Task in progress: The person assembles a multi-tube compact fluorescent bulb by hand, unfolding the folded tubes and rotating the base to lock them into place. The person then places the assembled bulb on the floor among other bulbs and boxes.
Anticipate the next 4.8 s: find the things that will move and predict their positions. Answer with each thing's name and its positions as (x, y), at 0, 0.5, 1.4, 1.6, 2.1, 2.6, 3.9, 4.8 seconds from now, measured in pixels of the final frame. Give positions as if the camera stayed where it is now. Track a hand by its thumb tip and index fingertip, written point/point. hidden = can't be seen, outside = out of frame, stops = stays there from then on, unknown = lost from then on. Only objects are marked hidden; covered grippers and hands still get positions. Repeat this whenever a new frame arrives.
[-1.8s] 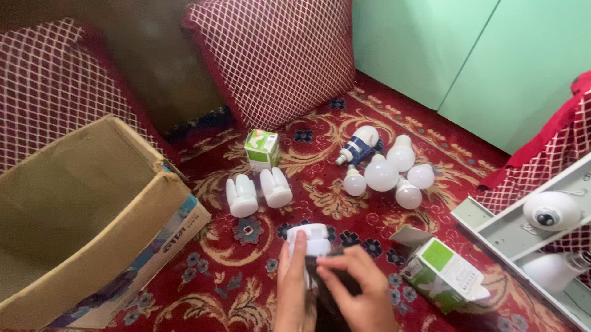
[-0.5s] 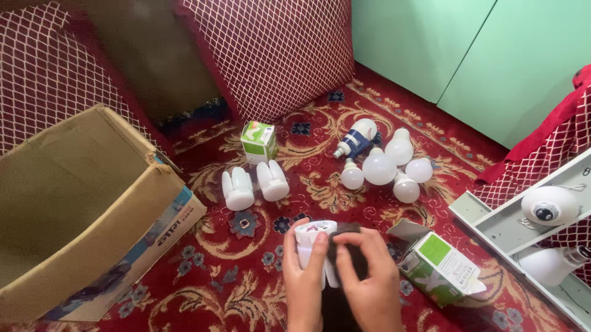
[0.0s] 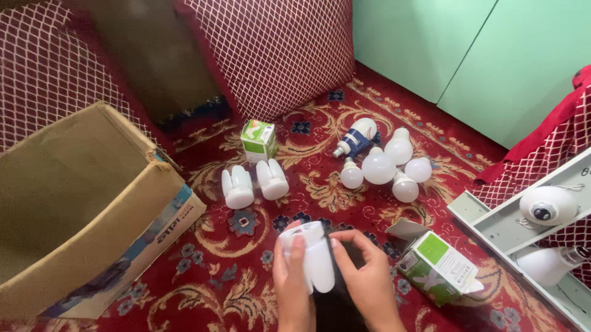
dark wiping cloth: (334, 295) (335, 294) (338, 292) (338, 293) (344, 293) (343, 292) (335, 280) (337, 278)
left hand: (296, 237)/(299, 224) (279, 240)/(311, 232) (321, 235)/(314, 225) (320, 236)/(310, 224) (324, 240)/(315, 224) (308, 235)/(313, 229) (289, 234)/(311, 231) (298, 242)/(310, 236)
right hand: (331, 245)/(329, 241) (327, 258)/(325, 241) (339, 247)/(343, 236) (338, 247)/(340, 238) (343, 241)/(344, 230) (340, 242)/(341, 228) (328, 254)/(335, 243) (333, 246)/(340, 236)

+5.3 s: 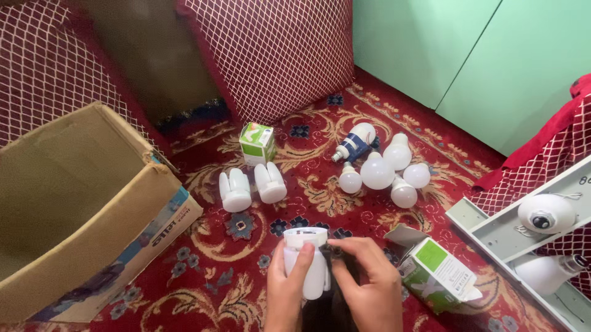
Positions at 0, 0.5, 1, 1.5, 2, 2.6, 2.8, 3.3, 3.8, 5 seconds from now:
white four-blade folding bulb: (308, 259) (310, 259) (308, 259) (313, 258) (312, 258) (309, 259) (293, 243) (296, 247) (312, 256) (314, 261)
dark wiping cloth: (331, 297) (331, 297) (329, 299) (334, 300) (335, 301) (329, 303) (308, 311) (317, 309) (329, 303) (332, 305)
left hand: (308, 244)/(308, 237) (302, 238)/(315, 240) (313, 241)/(311, 243) (319, 242)/(316, 238) (300, 238)/(309, 233) (302, 239)/(305, 234) (287, 234)/(283, 228) (268, 229)/(300, 231) (308, 242)/(314, 236) (311, 244)/(315, 237)
right hand: (335, 262)/(335, 242) (339, 266)/(334, 248) (339, 262)/(335, 247) (338, 257)/(340, 245) (344, 258)/(347, 246) (329, 259)/(327, 246) (304, 287)/(299, 274) (311, 280)/(313, 268) (331, 255)/(331, 242) (333, 255)/(332, 243)

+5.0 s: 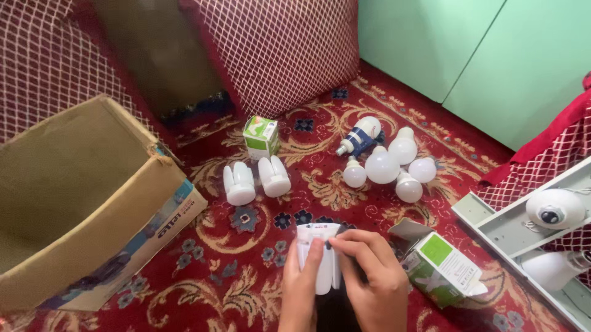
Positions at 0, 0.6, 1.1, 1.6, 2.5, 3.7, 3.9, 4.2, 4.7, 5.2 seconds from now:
white four-blade folding bulb: (319, 255) (322, 249) (320, 252) (323, 254) (329, 260) (286, 253) (287, 248) (298, 246) (336, 241) (306, 234)
dark wiping cloth: (336, 300) (355, 292) (349, 293) (349, 295) (356, 300) (330, 306) (336, 296) (341, 306) stops
left hand: (315, 239)/(319, 232) (321, 244)/(311, 233) (319, 241)/(313, 233) (324, 238)/(324, 235) (311, 241)/(321, 245) (254, 248)/(277, 234) (256, 249)/(282, 235) (266, 249)/(298, 236) (306, 245)/(331, 241) (286, 245)/(295, 242)
right hand: (338, 250)/(337, 238) (349, 242)/(357, 228) (344, 250)/(343, 235) (347, 251)/(349, 239) (349, 244)/(350, 234) (321, 278)/(320, 267) (338, 261)/(341, 249) (335, 260)/(336, 250) (348, 250)/(356, 225) (334, 261)/(345, 248)

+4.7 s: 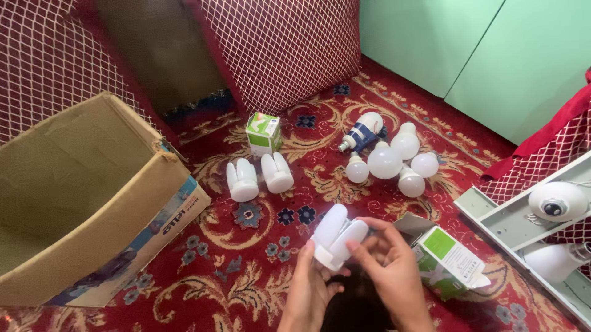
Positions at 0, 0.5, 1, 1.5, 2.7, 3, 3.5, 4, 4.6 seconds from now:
white four-blade folding bulb: (337, 237) (307, 230) (329, 230) (320, 231) (308, 225) (326, 229) (313, 227) (300, 228) (323, 237)
left hand: (307, 242)/(332, 237) (287, 242)/(296, 239) (332, 254)/(306, 226) (317, 246)/(295, 227) (287, 242)/(286, 227) (316, 251)/(297, 228) (314, 248)/(291, 227) (291, 243)/(278, 227) (323, 258)/(301, 233)
right hand: (350, 246)/(357, 221) (336, 257)/(347, 244) (350, 244)/(360, 209) (345, 250)/(350, 231) (347, 261)/(350, 245) (355, 253)/(365, 220) (343, 255)/(346, 244) (333, 280)/(336, 266) (343, 257)/(347, 226)

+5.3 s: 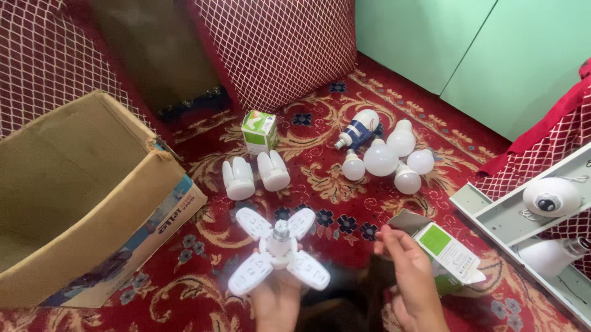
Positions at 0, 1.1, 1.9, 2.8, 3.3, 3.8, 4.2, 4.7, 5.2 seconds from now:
white four-blade folding bulb: (279, 247) (314, 249) (298, 234) (276, 231) (268, 240) (310, 253) (320, 253) (309, 250) (309, 255)
dark wiping cloth: (356, 295) (346, 272) (343, 283) (328, 282) (327, 299) (331, 295) (341, 293) (344, 288) (343, 285)
left hand: (255, 256)/(272, 239) (294, 260)/(316, 236) (288, 266)/(287, 241) (254, 246)/(280, 242) (253, 247)/(271, 233) (292, 252)/(308, 245) (310, 250)/(325, 255) (292, 248)/(309, 237) (293, 251)/(311, 237)
right hand: (387, 232)/(379, 236) (337, 256)/(356, 236) (303, 291)/(290, 264) (296, 296)/(276, 261) (336, 264)/(333, 251) (334, 264)/(335, 248) (344, 259)/(337, 238) (360, 252)/(359, 231) (360, 253)/(360, 233)

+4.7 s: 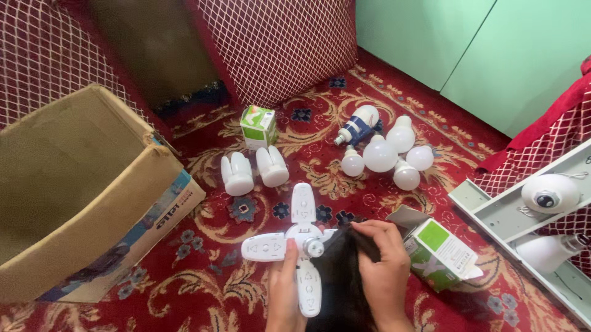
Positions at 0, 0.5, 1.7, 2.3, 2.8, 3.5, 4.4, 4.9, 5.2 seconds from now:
white four-blade folding bulb: (306, 244) (306, 249) (299, 249) (293, 240) (276, 223) (302, 236) (295, 235) (314, 238) (316, 239)
dark wiping cloth: (342, 281) (340, 279) (338, 251) (331, 289) (336, 288) (326, 287) (319, 288) (347, 286) (342, 287)
left hand: (289, 242)/(306, 231) (290, 245)/(308, 232) (281, 248)/(303, 243) (253, 240)/(290, 230) (278, 238)/(284, 227) (289, 244)/(305, 238) (282, 245)/(299, 240) (301, 246)/(314, 238) (302, 246)/(314, 238)
right hand: (357, 247)/(356, 225) (357, 248)/(358, 228) (317, 266)/(316, 241) (345, 239)/(339, 236) (310, 270)/(310, 255) (318, 257)/(318, 241) (307, 267)/(306, 251) (358, 228)/(362, 218) (347, 233)/(350, 222)

